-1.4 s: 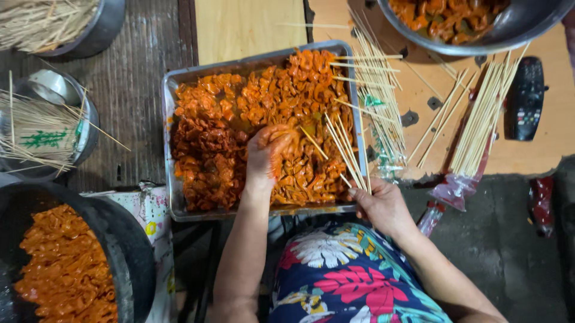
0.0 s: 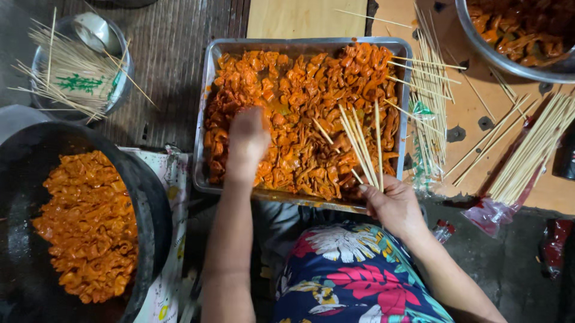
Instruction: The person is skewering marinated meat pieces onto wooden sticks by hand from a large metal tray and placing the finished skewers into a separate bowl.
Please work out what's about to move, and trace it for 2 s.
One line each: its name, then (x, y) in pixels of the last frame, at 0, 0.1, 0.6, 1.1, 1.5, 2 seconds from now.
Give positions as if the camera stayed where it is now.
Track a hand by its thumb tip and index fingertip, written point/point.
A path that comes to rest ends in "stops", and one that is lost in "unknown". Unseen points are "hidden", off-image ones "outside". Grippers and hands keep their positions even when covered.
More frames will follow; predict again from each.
bunch of wooden skewers: (363, 153) (364, 155) (357, 150) (339, 159) (329, 160) (323, 153)
orange marinated meat piece: hidden hidden (263, 101) (270, 127) (268, 134) (254, 158)
left hand: (262, 117)/(265, 128) (257, 113)/(257, 111) (262, 99)/(264, 99) (272, 120)/(269, 109) (274, 131)/(273, 119) (257, 148)/(264, 148)
right hand: (363, 186)/(361, 191) (364, 190)/(363, 195) (358, 182)/(356, 187) (341, 190)/(338, 190) (331, 188)/(325, 187) (320, 176)/(317, 175)

